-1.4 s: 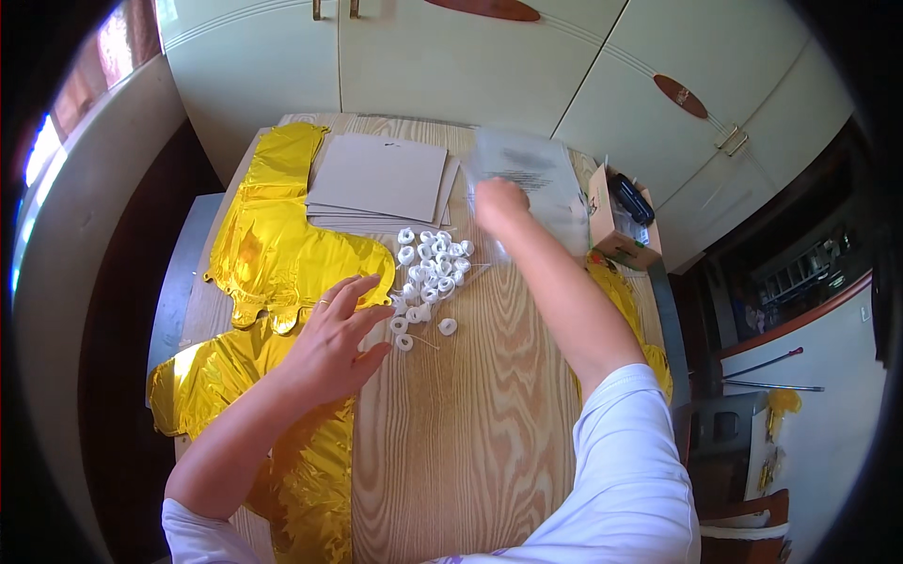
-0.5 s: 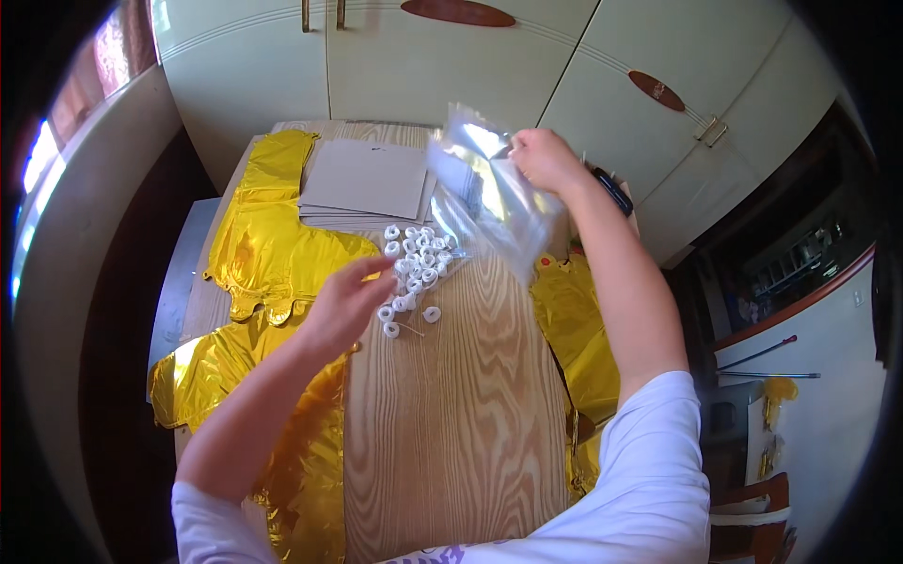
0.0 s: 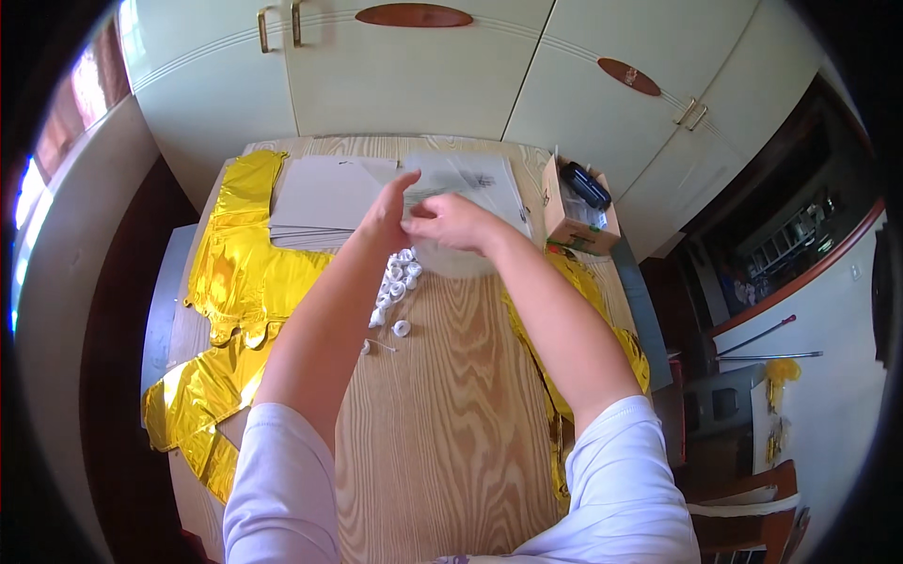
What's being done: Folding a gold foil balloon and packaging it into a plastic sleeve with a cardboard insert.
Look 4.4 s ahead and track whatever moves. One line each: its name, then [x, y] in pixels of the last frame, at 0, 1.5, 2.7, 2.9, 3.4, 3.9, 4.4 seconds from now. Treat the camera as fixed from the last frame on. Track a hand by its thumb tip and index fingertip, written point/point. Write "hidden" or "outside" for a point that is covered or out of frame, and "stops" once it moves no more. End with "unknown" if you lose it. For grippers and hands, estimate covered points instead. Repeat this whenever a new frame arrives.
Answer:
clear plastic sleeves: [459, 226] [443, 210] [476, 209] [453, 208] [466, 199] [476, 198] [465, 197]
left hand: [413, 171]/[427, 196] [414, 150]/[397, 171] [463, 277]/[472, 203] [449, 265]/[440, 187] [453, 252]/[435, 179] [447, 230]/[424, 185] [461, 220]/[447, 167]
right hand: [405, 226]/[405, 218] [467, 211]/[488, 198] [465, 143]/[481, 143] [419, 158]/[432, 165] [463, 154]/[477, 141] [489, 193]/[504, 185] [477, 187]/[500, 162]

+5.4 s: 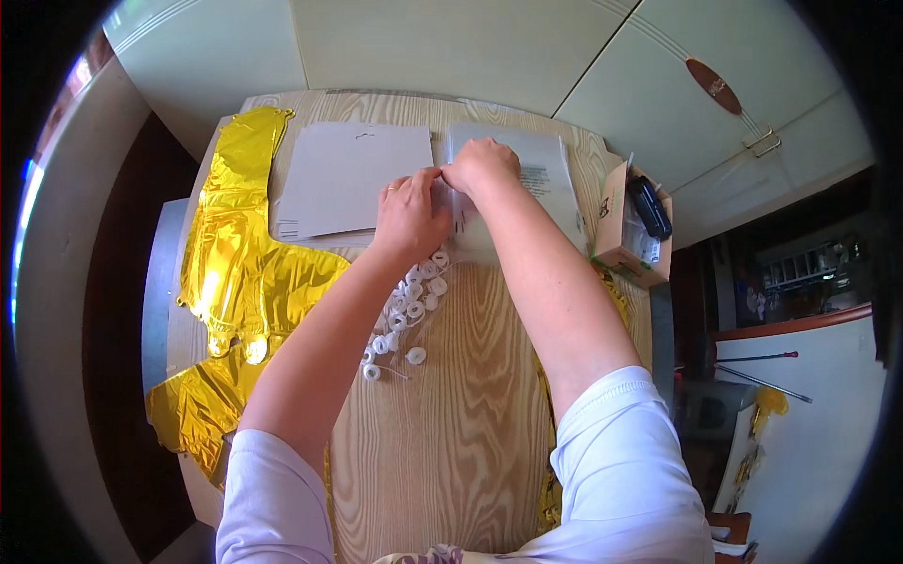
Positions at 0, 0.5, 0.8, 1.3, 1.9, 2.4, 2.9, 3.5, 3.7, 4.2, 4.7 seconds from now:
clear plastic sleeves: [511, 190] [504, 189] [510, 185] [507, 186] [571, 155] [505, 190] stops
small open cardboard box with a black item: [635, 224] [635, 224] [635, 224] [635, 224] [635, 224] [635, 224] [635, 224] [627, 218] [609, 209] [618, 220] [618, 220]
left hand: [438, 208]/[436, 171] [447, 216]/[451, 189] [461, 224]/[460, 200] [475, 218]/[466, 192] [468, 224]/[465, 203] [446, 212]/[429, 182] [486, 254]/[467, 187] [476, 258]/[471, 198] [475, 253]/[468, 195] [490, 253]/[483, 185] [285, 537]/[271, 522]
right hand: [455, 175]/[471, 168] [469, 182]/[474, 171] [466, 192]/[474, 167] [476, 181]/[476, 173] [580, 107]/[573, 104] [551, 178]/[553, 177] [549, 188]/[556, 178] [655, 219]/[658, 207] [638, 205]/[644, 192] [640, 237]/[655, 210] [405, 516]/[402, 508]

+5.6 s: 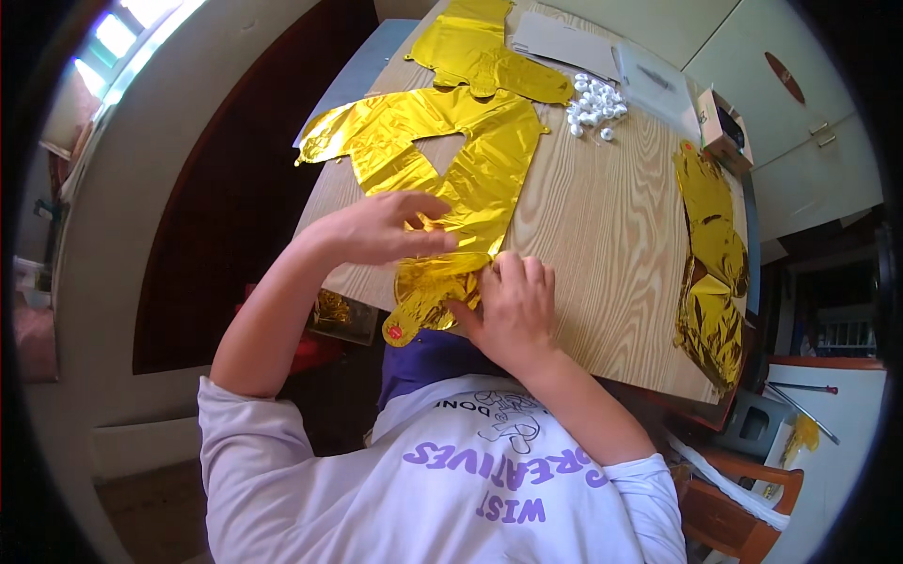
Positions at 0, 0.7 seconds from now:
left hand: [445, 253]/[437, 220] [357, 119]/[339, 104]
right hand: [456, 296]/[481, 277] [468, 270]/[484, 246]

